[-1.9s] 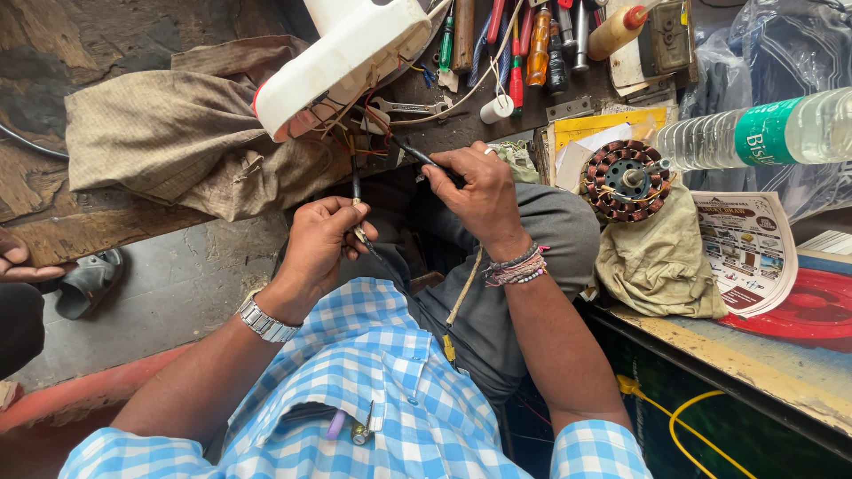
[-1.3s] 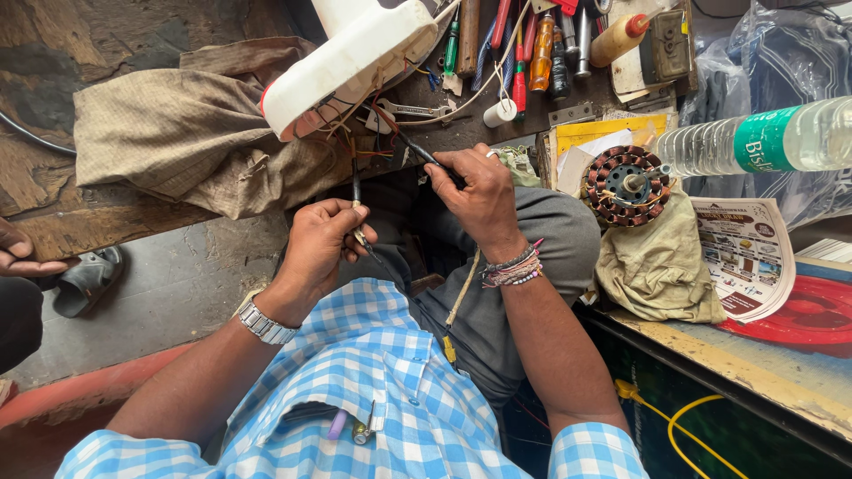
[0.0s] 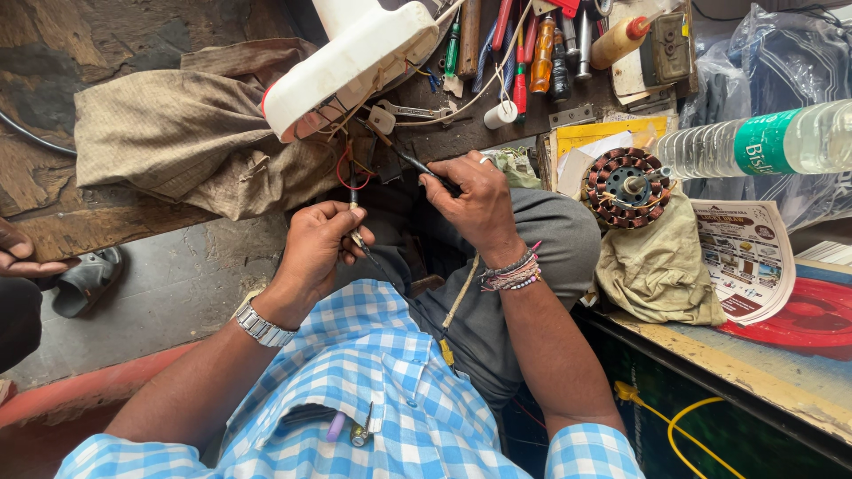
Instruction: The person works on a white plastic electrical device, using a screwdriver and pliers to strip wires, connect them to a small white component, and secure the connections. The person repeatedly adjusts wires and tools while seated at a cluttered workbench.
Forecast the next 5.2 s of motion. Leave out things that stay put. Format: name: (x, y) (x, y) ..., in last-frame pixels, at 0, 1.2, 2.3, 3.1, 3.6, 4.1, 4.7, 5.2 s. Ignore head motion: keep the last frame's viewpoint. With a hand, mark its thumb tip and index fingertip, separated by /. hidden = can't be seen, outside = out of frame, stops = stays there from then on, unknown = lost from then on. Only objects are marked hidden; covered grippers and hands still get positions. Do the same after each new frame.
black test probe with thin black lead: (354, 189) (351, 191) (344, 198) (322, 173) (322, 173) (320, 173) (319, 173) (342, 197)
left hand: (359, 207)/(363, 219) (357, 208)/(362, 219) (352, 231)/(357, 232) (337, 210)/(341, 212) (335, 209)/(339, 211) (333, 210)/(337, 212) (333, 211)/(338, 212) (347, 229)/(352, 232)

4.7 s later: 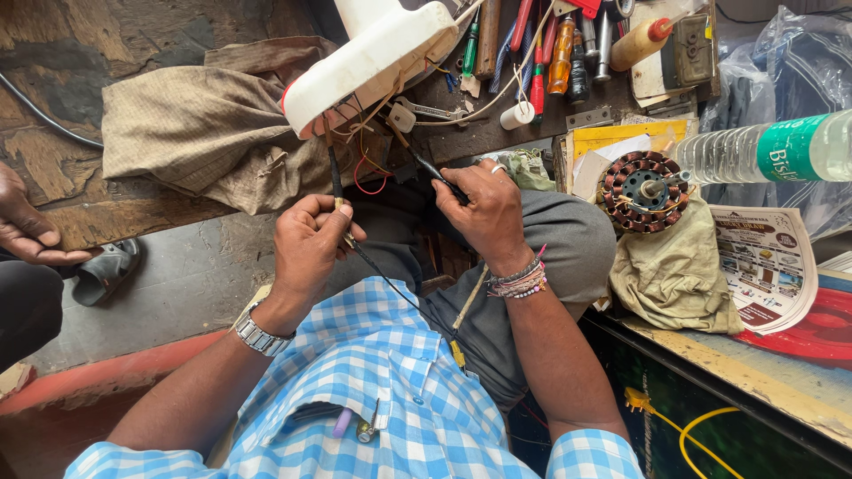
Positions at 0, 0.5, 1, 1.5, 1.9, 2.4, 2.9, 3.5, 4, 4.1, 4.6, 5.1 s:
black test probe with thin black lead: (334, 169) (356, 194) (371, 188) (365, 186) (364, 185) (385, 205) (500, 185) hidden hidden hidden hidden hidden
black test probe with beige lead: (425, 164) (432, 161) (428, 158) (427, 156) (430, 159) (483, 163) (487, 234) (568, 240) hidden hidden hidden hidden
left hand: (347, 208)/(352, 209) (361, 225)/(365, 229) (372, 217)/(378, 222) (366, 214)/(371, 221) (367, 215)/(371, 221) (388, 245)/(391, 244) (510, 235)/(517, 223) (590, 220)/(587, 211) (650, 195)/(628, 203) (700, 213)/(677, 218) (642, 170)/(633, 163) (588, 220)/(603, 209)
right hand: (436, 184)/(443, 175) (438, 179)/(447, 172) (436, 178)/(445, 170) (437, 178)/(446, 171) (440, 180)/(448, 173) (499, 200)/(507, 188) (519, 281)/(534, 266) outside outside outside outside (609, 54)/(621, 43)

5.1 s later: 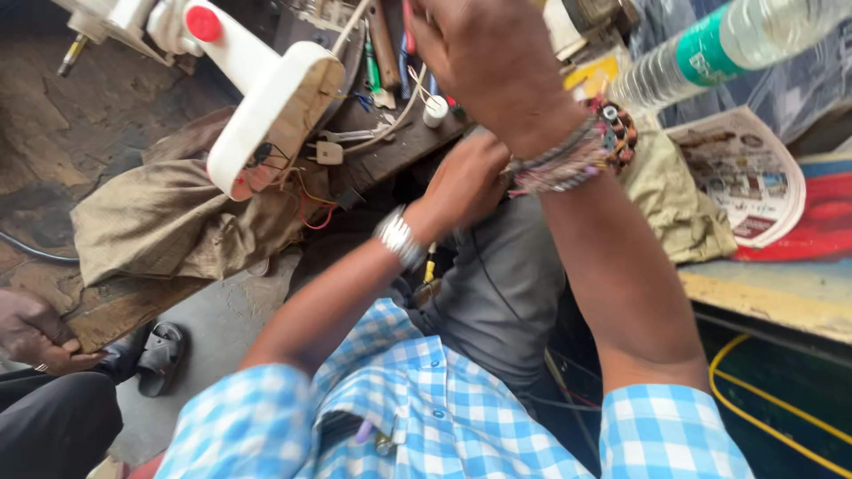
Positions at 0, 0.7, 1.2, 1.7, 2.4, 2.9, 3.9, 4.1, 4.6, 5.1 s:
small white cylindrical capacitor: (434, 112) (365, 146) (351, 171) (342, 182) (349, 120) (389, 86) (329, 223) (356, 246) (360, 266) (360, 272)
red-handled pliers: (405, 14) (405, 14) (405, 14) (405, 14) (405, 14) (405, 14) (405, 14) outside outside outside
left hand: (503, 177)/(512, 161) (349, 181)/(338, 158) (326, 141)/(339, 138) (331, 149)/(339, 145) (251, 72)/(276, 66) (374, 99)/(364, 71) (321, 154)/(348, 155) (372, 184)/(389, 184) (378, 199)/(391, 200) (375, 203)/(391, 204)
right hand: (408, 26)/(413, 11) (371, 122)/(375, 114) (342, 156)/(353, 137) (348, 156)/(351, 132) (375, 110)/(352, 111) (409, 78)/(392, 69) (401, 24)/(401, 8) (382, 17)/(388, 3) outside outside

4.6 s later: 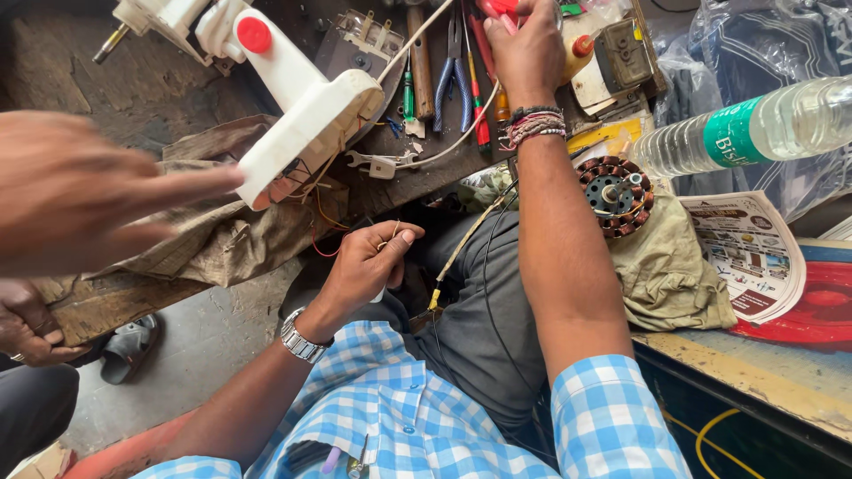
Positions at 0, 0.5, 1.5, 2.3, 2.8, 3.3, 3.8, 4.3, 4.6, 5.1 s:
small white cylindrical capacitor: (377, 294) (375, 300) (371, 205) (370, 190) (371, 192) (367, 191) (361, 194) (369, 187) (357, 192) (357, 186)
red-handled pliers: (493, 27) (494, 36) (504, 99) (393, 184) (387, 174) (387, 176) (410, 174) (400, 186) (399, 195) (383, 180)
left hand: (411, 234)/(421, 236) (408, 237)/(420, 240) (364, 147)/(364, 143) (363, 132)/(357, 129) (363, 136)/(359, 133) (352, 133)/(362, 139) (353, 130)/(362, 130) (357, 125)/(360, 125) (353, 131)/(354, 131) (357, 124)/(351, 121)
right hand: (492, 19)/(524, 6) (507, 18)/(509, 34) (513, 131)/(509, 91) (402, 234)/(403, 216) (396, 222)/(398, 205) (398, 214)/(396, 188) (400, 219)/(400, 187) (398, 236)/(396, 203) (408, 240)/(406, 227) (389, 229)/(382, 199)

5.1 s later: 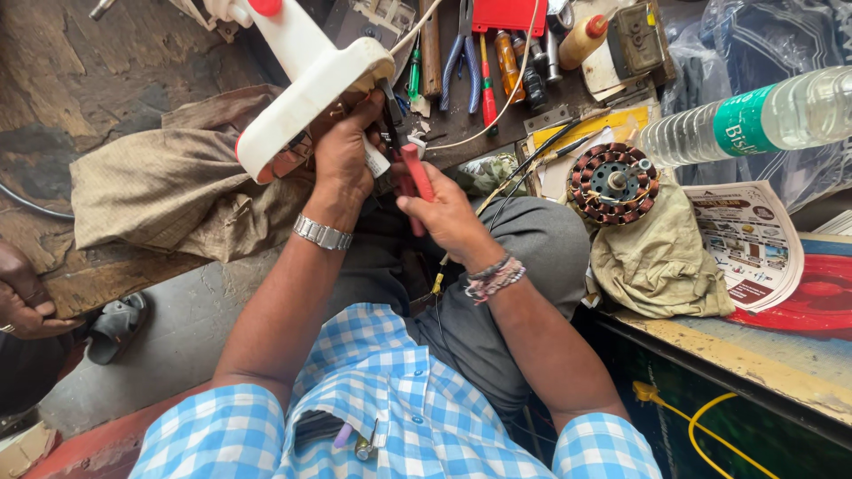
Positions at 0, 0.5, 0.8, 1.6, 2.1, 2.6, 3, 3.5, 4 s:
small white cylindrical capacitor: (374, 158) (368, 160) (375, 163) (379, 199) (373, 211) (364, 211) hidden hidden hidden
red-handled pliers: (403, 152) (403, 140) (401, 137) (469, 124) (455, 73) stops
left hand: (378, 94)/(372, 91) (373, 104)/(371, 104) (375, 103)/(378, 108) (385, 145)/(380, 138) (381, 159)/(395, 162) (379, 149)/(390, 156) (372, 131)/(382, 130) (366, 129)/(374, 123) (362, 136)/(365, 129)
right hand: (404, 204)/(398, 173) (407, 181)/(412, 143) (400, 186)/(402, 161) (449, 163)/(458, 129) (405, 160)/(400, 117) (410, 116)/(405, 113) (385, 121)/(383, 111) (382, 123)/(381, 110) (382, 121)/(376, 105)

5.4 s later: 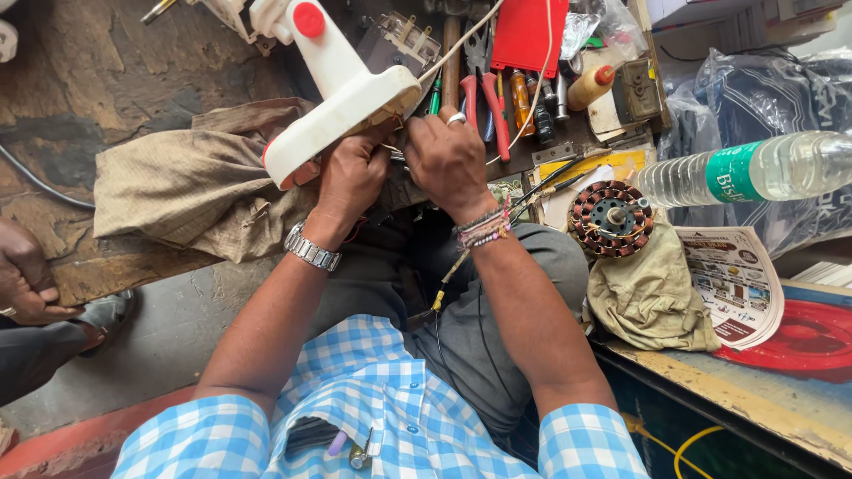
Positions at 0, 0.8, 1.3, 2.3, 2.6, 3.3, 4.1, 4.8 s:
left hand: (386, 145)/(396, 130) (390, 138)/(393, 128) (388, 139)/(392, 127) (381, 140)/(388, 123) (386, 147)/(389, 124) (405, 140)/(408, 137) (408, 144)/(414, 139) (395, 126)/(391, 118)
right hand: (411, 131)/(416, 123) (400, 134)/(408, 128) (399, 134)/(407, 128) (404, 118)/(400, 127) (403, 126)/(407, 108) (420, 118)/(421, 110) (415, 124)/(415, 119) (411, 129)/(407, 118)

